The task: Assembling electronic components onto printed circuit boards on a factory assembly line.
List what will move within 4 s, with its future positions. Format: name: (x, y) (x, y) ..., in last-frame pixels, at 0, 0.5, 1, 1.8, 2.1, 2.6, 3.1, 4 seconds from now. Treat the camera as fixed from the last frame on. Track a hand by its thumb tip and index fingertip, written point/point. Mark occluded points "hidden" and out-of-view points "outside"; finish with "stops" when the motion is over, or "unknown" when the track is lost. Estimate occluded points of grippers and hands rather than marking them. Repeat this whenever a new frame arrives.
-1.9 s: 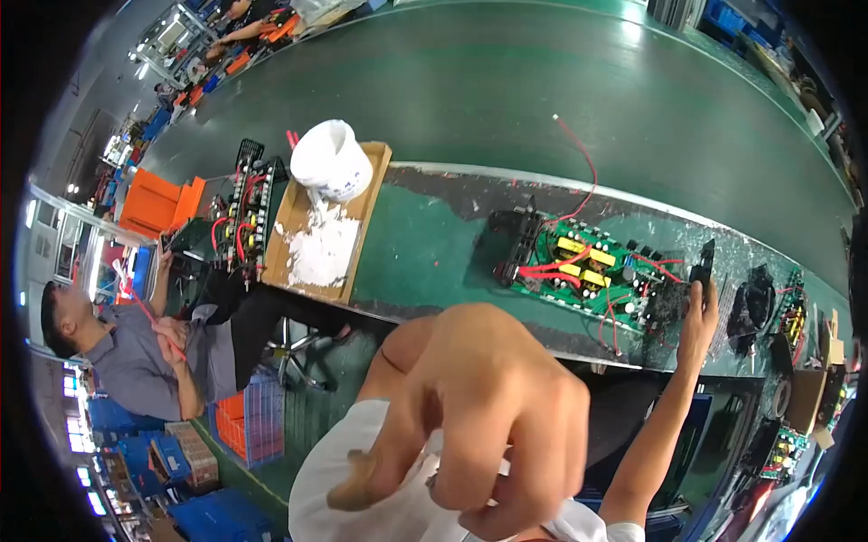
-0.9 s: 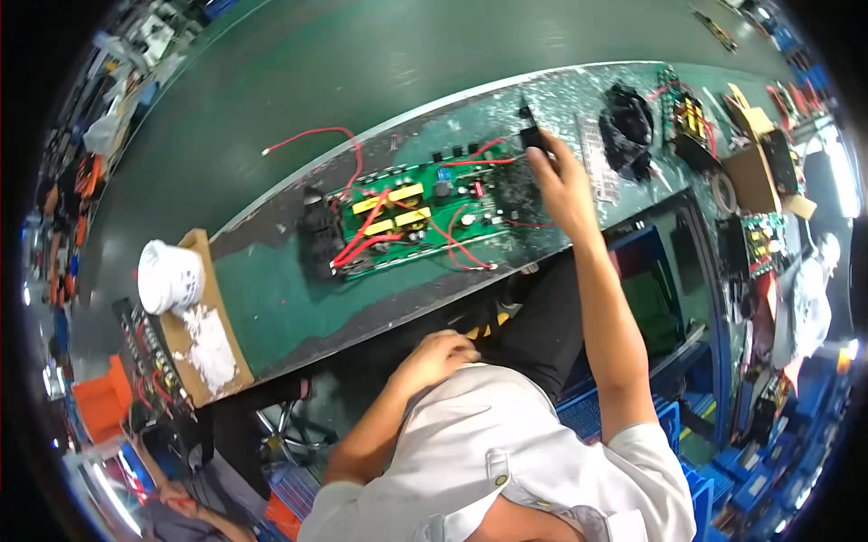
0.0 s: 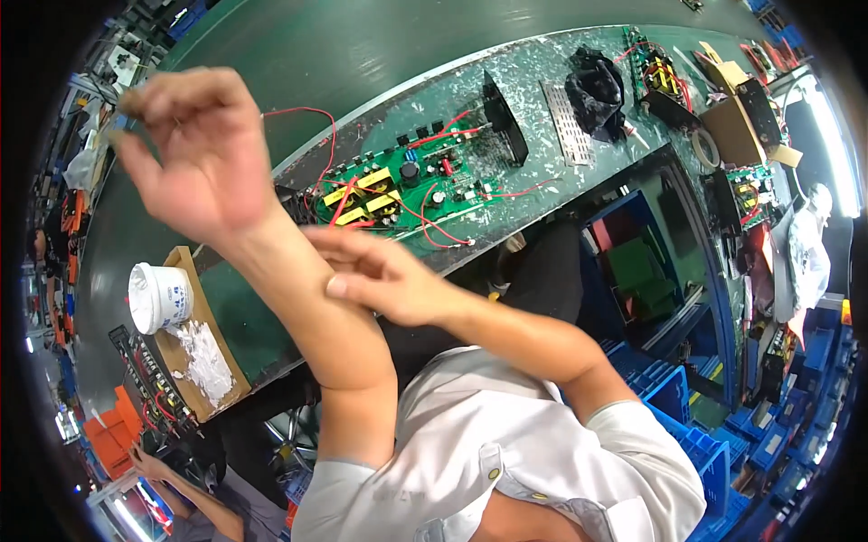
right hand: (325, 290)/(296, 233) (331, 382)/(320, 418) (503, 231)/(497, 219) (484, 216)/(490, 218) (520, 165)/(521, 171) (540, 183)/(536, 181) (484, 171)/(482, 148) (476, 187)/(475, 168)

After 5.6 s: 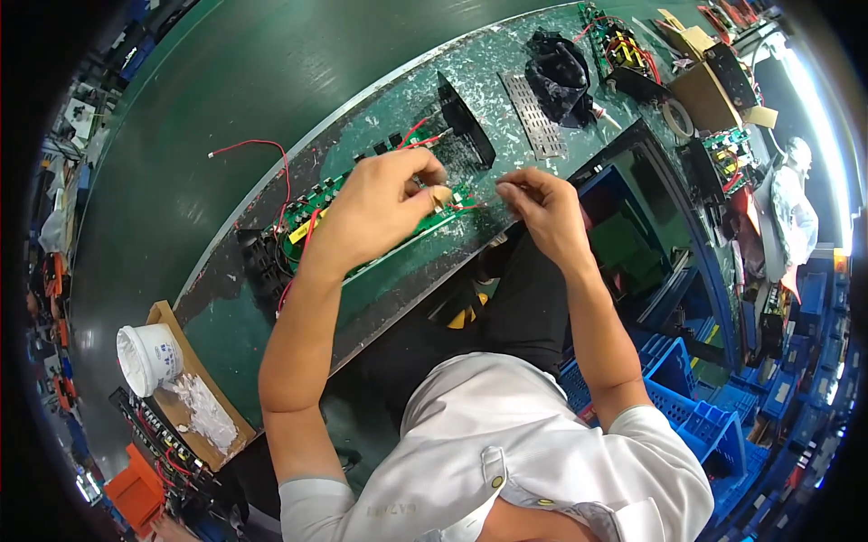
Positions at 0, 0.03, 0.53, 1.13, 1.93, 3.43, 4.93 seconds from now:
black vented end panel: (465, 122) (465, 122) (465, 122) (465, 122) (448, 139) (445, 159) (444, 143)
left hand: (443, 201)/(439, 181) (450, 204)/(444, 180) (467, 214)/(462, 203) (442, 164)/(438, 153) (414, 150)/(410, 137) (423, 168)/(393, 79) (409, 154)/(407, 137)
right hand: (507, 186)/(503, 179) (500, 187)/(492, 184) (491, 200)/(483, 198) (473, 117)/(512, 68) (440, 155)/(428, 115) (409, 172)/(415, 159) (445, 154)/(445, 122)

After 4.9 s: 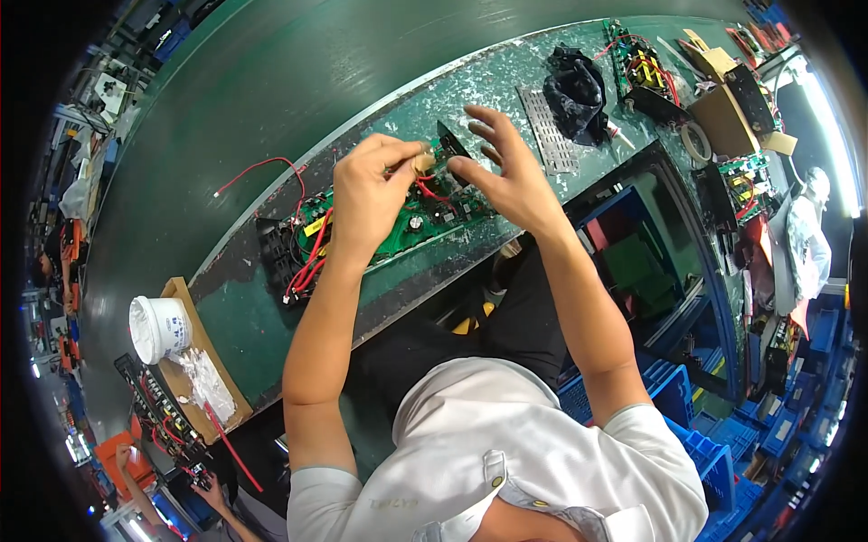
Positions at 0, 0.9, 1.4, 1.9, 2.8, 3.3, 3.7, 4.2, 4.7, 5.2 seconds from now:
black vented end panel: (456, 152) (455, 159) (468, 160) stops
long red wire with white connector: (281, 159) (281, 159) (281, 159) (281, 159) (280, 149) (277, 142) (318, 172) (368, 215) (407, 238) (423, 230)
left hand: (422, 160)/(421, 144) (426, 163)/(424, 145) (388, 159)/(373, 118) (245, 203)/(240, 190) (327, 191)/(335, 150) (284, 170)/(290, 136) (311, 189)/(324, 175) (393, 230)/(398, 216) (417, 256)/(414, 245) (424, 268)/(420, 256)
right hand: (456, 162)/(459, 131) (451, 171)/(443, 132) (474, 156)/(469, 114) (494, 154)/(500, 119) (372, 278)/(338, 260) (386, 242)/(373, 201) (371, 191)/(367, 177) (445, 226)/(444, 213) (430, 247)/(429, 245) (435, 260)/(433, 259)

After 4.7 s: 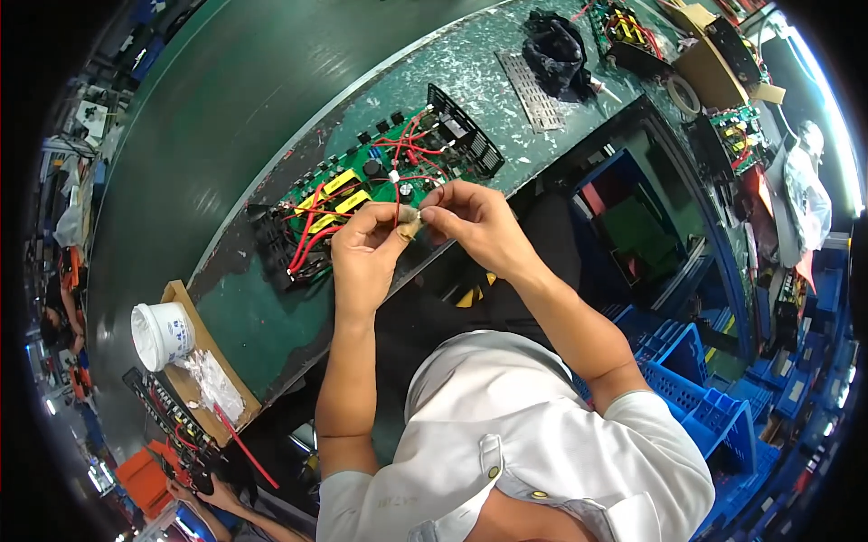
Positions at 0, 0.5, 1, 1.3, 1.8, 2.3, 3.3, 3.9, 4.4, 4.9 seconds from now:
long red wire with white connector: (399, 203) (414, 194) (397, 171) (382, 170) (370, 167) (374, 150) (363, 150) (366, 164) (355, 140) (323, 142)
left hand: (411, 224)/(407, 213) (419, 236)/(415, 225) (419, 234)/(412, 220) (405, 239)/(399, 225) (407, 235)/(402, 222) (407, 234)/(399, 218) (405, 240)/(397, 215) (417, 248)/(408, 222) (427, 252)/(419, 227) (428, 257)/(421, 230)
right hand: (424, 214)/(422, 212) (430, 227)/(428, 227) (462, 174)/(471, 168) (459, 175)/(470, 170) (457, 176)/(472, 169) (460, 180)/(470, 171) (417, 210)/(415, 205) (430, 244)/(434, 245) (463, 171)/(475, 172) (458, 177)/(470, 172)

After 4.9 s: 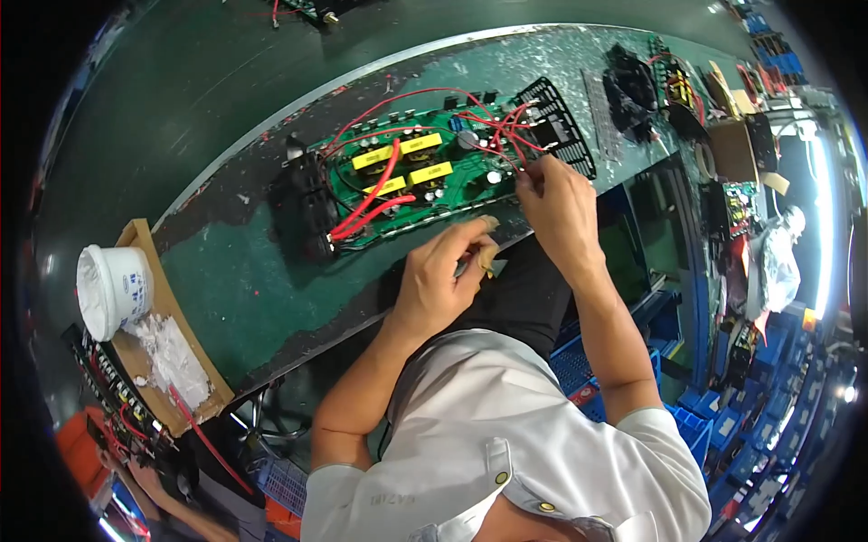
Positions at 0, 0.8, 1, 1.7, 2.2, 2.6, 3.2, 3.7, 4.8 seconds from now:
green circuit board with yellow transformers and red leads: (312, 7) outside (246, 22) (221, 286) stops
glue tube wrapped in black plastic: (631, 92) (631, 92) (631, 92) (631, 92) (631, 92) (631, 92) (621, 93) (667, 169) (553, 214)
left hand: (488, 252)/(490, 222) (302, 17)/outside (235, 56)/(227, 30) (248, 388)/(229, 366) unknown
right hand: (524, 176)/(533, 174) (572, 223)/(571, 213) (540, 242)/(539, 235) (447, 329)/(445, 317) (392, 349)/(348, 315) (486, 355)/(444, 337) (634, 118)/(636, 120) (668, 180)/(655, 177) (535, 209)/(530, 197)

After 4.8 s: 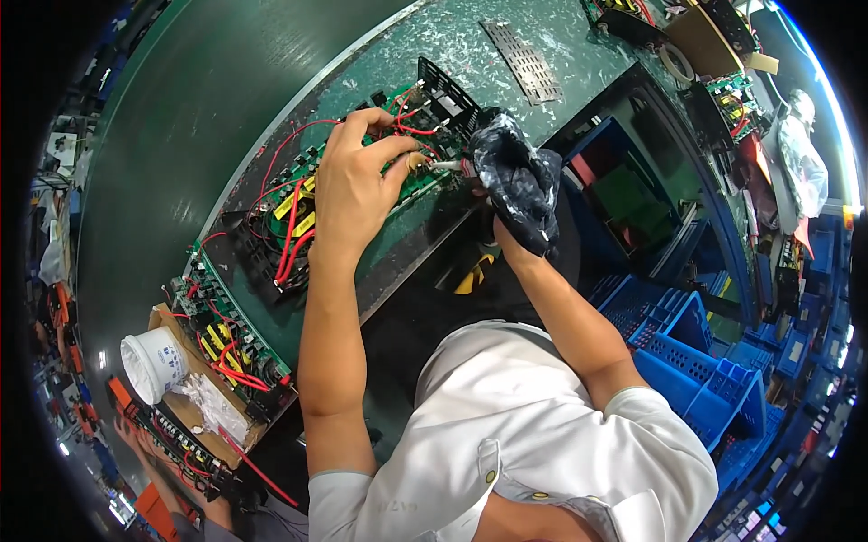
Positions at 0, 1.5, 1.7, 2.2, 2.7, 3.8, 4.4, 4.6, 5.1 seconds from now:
green circuit board with yellow transformers and black fans: (315, 201) (315, 201) (315, 201) (331, 189) (333, 196) (336, 200) (340, 198) (335, 197) (328, 201)
glue tube wrapped in black plastic: (515, 179) (583, 11) (571, 8) stops
perforated flat strip: (521, 61) (521, 61) (507, 42) outside (332, 112) (312, 141) (324, 165) (322, 163) (335, 222)
right hand: (492, 182)/(483, 170) (583, 10)/(593, 8) (513, 73)/(546, 66) outside (342, 115)/(331, 118) (336, 124)/(309, 131) (343, 149)/(311, 152) (342, 144)/(311, 146) (374, 198)/(346, 177)

